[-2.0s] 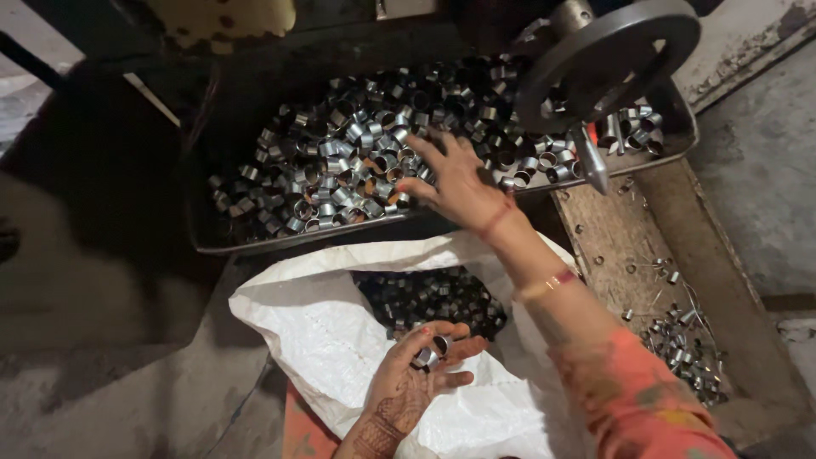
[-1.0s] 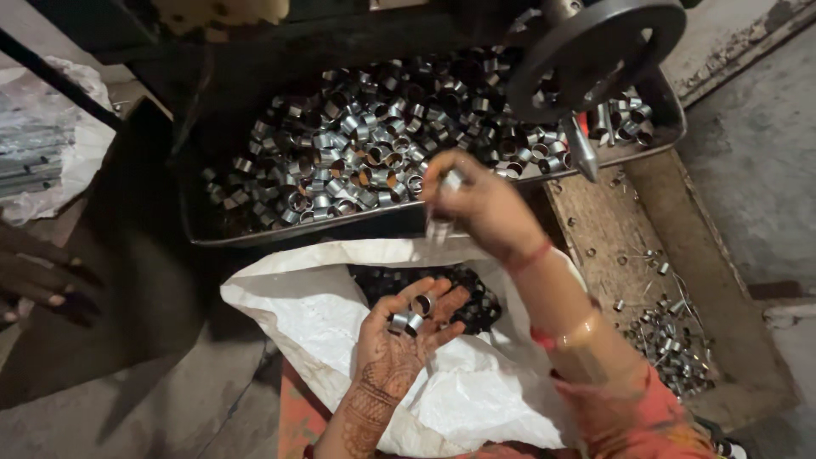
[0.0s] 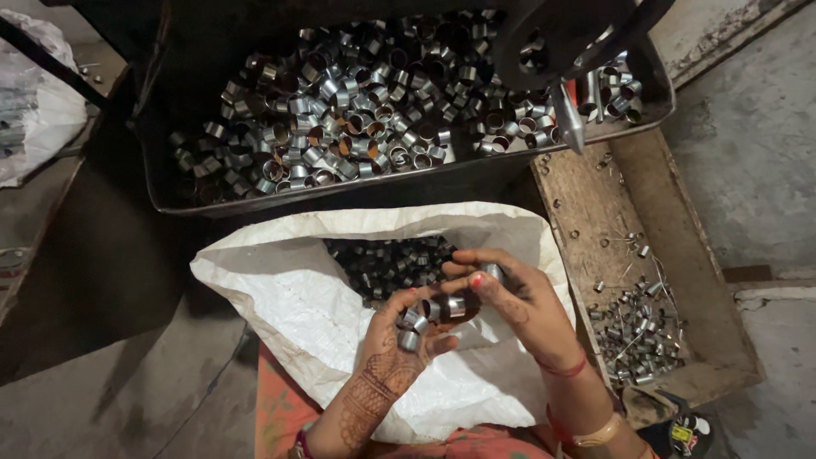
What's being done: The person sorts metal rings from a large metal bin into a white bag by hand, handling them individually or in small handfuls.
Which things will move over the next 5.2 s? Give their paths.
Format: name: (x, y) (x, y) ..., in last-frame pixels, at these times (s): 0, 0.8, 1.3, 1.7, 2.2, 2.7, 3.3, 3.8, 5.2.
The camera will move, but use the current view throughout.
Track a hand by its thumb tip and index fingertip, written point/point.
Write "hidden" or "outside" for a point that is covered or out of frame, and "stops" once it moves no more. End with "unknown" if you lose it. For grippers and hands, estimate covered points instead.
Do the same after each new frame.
small bunch of shiny metal rings: (413, 326) (391, 288) hidden hidden hidden hidden hidden hidden hidden
handful of shiny metal rings: hidden hidden hidden hidden (401, 104) (413, 225) (433, 300) (439, 297) hidden
left hand: (408, 291)/(436, 291) (413, 284)/(409, 258) (406, 328)/(430, 311) (417, 325)/(424, 326) (433, 332)/(435, 316) (394, 295)/(420, 280) (402, 282)/(428, 282) (408, 287)/(439, 284) (358, 223)/(369, 207)
right hand: (477, 277)/(457, 258) (453, 282)/(451, 245) (338, 190)/(345, 123) (311, 182)/(334, 81) (392, 116)/(400, 94) (417, 202)/(398, 174) (441, 294)/(427, 264) (477, 268)/(450, 249) (710, 315)/(691, 303)

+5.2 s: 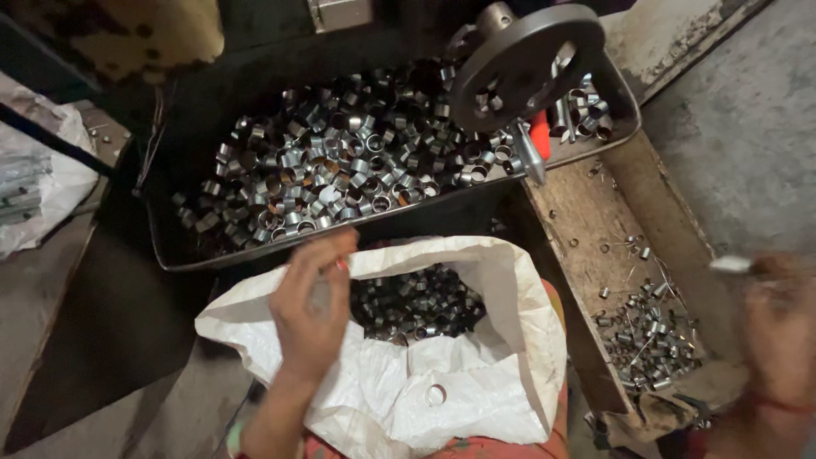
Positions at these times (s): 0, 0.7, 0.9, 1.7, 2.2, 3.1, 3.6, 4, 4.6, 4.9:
large handful of shiny metal rings: hidden hidden hidden hidden hidden (391, 159) (378, 187) (385, 244) (433, 349) (429, 364)
left hand: (341, 264)/(350, 249) (348, 174)/(278, 127) (350, 164)/(290, 127) (353, 140)/(320, 119) (349, 152)/(344, 149) (364, 143)/(356, 146) (314, 182)/(342, 169) (325, 226)/(354, 210) (373, 328)/(409, 318) (395, 341)/(435, 322)
right hand: (693, 325)/(676, 313) (469, 145)/(472, 132) (430, 147)/(432, 141) (373, 175)/(373, 123) (369, 168)/(359, 141) (406, 136)/(404, 134) (403, 173)/(387, 145) (407, 232)/(384, 193) (459, 346)/(430, 311) (441, 388)/(431, 357)

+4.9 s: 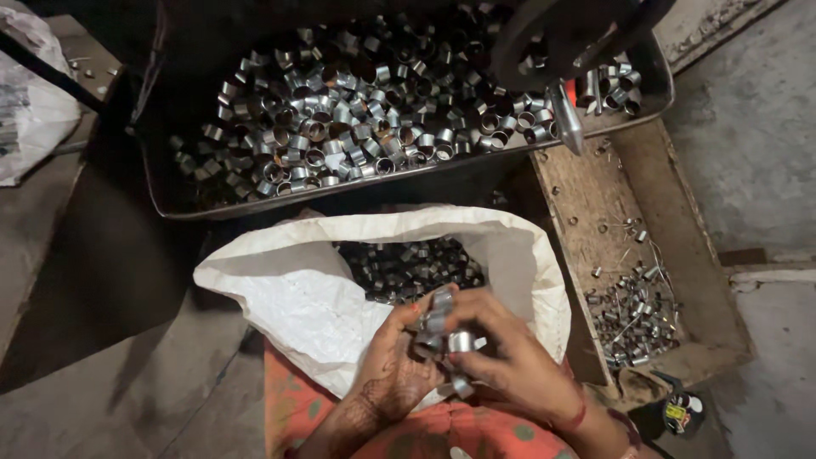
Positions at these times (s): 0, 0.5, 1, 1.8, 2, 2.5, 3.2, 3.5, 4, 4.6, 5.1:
single shiny metal ring: (436, 359) (436, 359) (436, 359) (436, 359) (436, 359) (436, 359) (435, 340) (464, 298) (476, 291) hidden hidden
large handful of shiny metal rings: (446, 334) (454, 349) (439, 338) (406, 301) (405, 304) (392, 292) (396, 284) (399, 286) (411, 283) (405, 296) (409, 304)
left hand: (412, 308)/(453, 291) (423, 305)/(467, 301) (404, 295)/(443, 300) (376, 286)/(408, 263) (373, 280)/(411, 262) (372, 274)/(390, 250) (376, 283)/(407, 243) (373, 267)/(407, 256) (401, 292)/(401, 271) (403, 296)/(406, 281) (385, 274)/(409, 255)
right hand: (458, 358)/(452, 327) (493, 375)/(465, 356) (502, 342)/(476, 361) (443, 336)/(454, 296) (434, 333)/(438, 299) (456, 340)/(453, 337) (441, 353)/(441, 342) (468, 314)/(475, 300) (479, 303)/(480, 299) (506, 271)/(477, 262) (430, 316)/(417, 285)

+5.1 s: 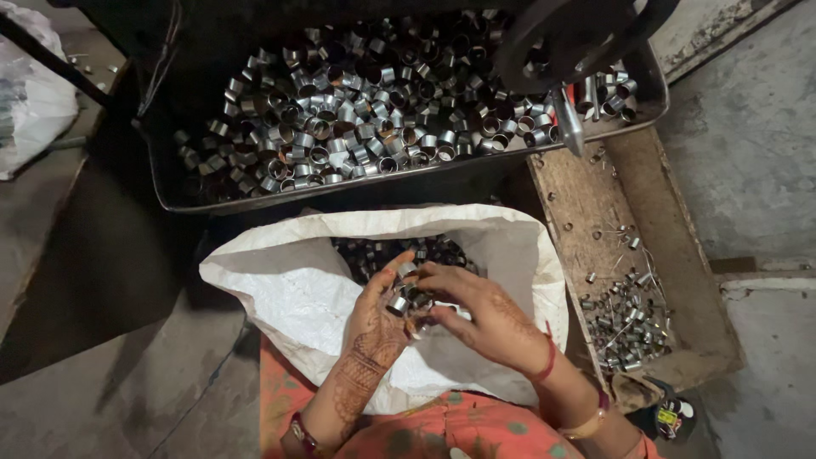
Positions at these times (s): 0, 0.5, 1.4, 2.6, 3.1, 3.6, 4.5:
large handful of shiny metal rings: (411, 301) (418, 304) (410, 304) (429, 302) (447, 304) hidden hidden
thin metal scrap strip: hidden (502, 280) (609, 240) hidden hidden hidden hidden
single shiny metal ring: hidden (439, 348) (439, 348) (439, 348) (439, 348) (430, 346) (480, 325)
left hand: (387, 271)/(410, 253) (403, 283)/(420, 269) (433, 306)/(421, 281) (428, 309)/(430, 290) (444, 306)/(440, 289) (433, 358)/(432, 333) (483, 338)/(483, 313)
right hand: (432, 313)/(420, 282) (519, 270)/(501, 265) (630, 271)/(626, 237) (442, 338)/(448, 295) (444, 315)/(449, 287) outside outside

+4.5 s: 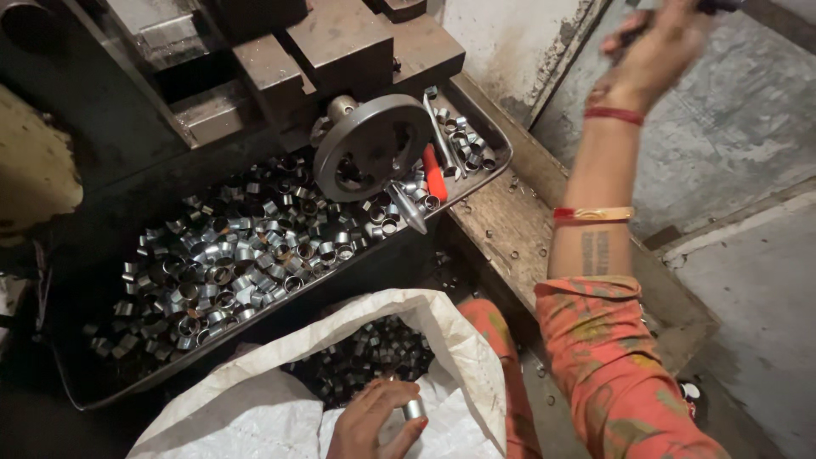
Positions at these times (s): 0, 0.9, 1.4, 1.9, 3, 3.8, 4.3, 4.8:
single shiny metal ring: (413, 408) (366, 406) (336, 390) hidden hidden hidden hidden hidden
handful of shiny metal rings: hidden hidden hidden (287, 372) (361, 386) (390, 381) (388, 409) (352, 393)
left hand: (422, 419)/(413, 395) (366, 405)/(376, 403) (332, 392)/(350, 390) (312, 387)/(338, 368) (352, 392)/(370, 368) (331, 399)/(335, 369) (370, 402)/(359, 362) (323, 374)/(358, 366)
right hand: outside (334, 245)/(352, 180) (368, 170)/(372, 165) (273, 387)/(264, 373) (351, 376)/(344, 353) (393, 345)/(374, 354) (373, 381)/(361, 386) (339, 410)/(333, 377)

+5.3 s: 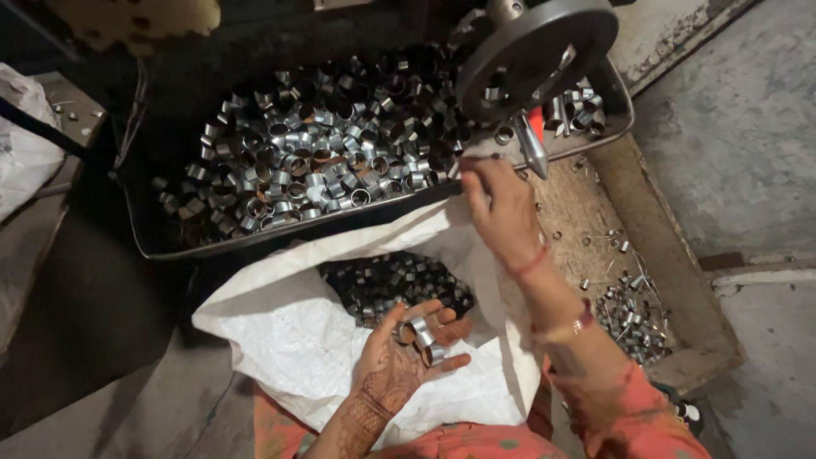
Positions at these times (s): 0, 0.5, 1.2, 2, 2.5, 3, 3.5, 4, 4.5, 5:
handful of shiny metal rings: (420, 339) (416, 339) (389, 330) (391, 338) hidden hidden hidden hidden hidden hidden
handful of shiny metal rings: hidden hidden (482, 143) (429, 324) (417, 327) (400, 331) (408, 318) (411, 331) hidden hidden
left hand: (398, 305)/(436, 303) (400, 308)/(424, 304) (366, 300)/(401, 284) (376, 309)/(405, 300) (363, 307)/(400, 295) (375, 305)/(403, 298) (383, 304)/(405, 289) (404, 311)/(425, 306) (334, 165)/(331, 135) (350, 172)/(341, 137)
right hand: (465, 174)/(467, 163) (417, 178)/(444, 117) (466, 129)/(460, 119) (446, 331)/(414, 306) (427, 329)/(408, 297) (438, 318)/(417, 298) (479, 289)/(455, 281) (457, 259)/(446, 237) (407, 158)/(444, 119) (371, 173)/(400, 150)

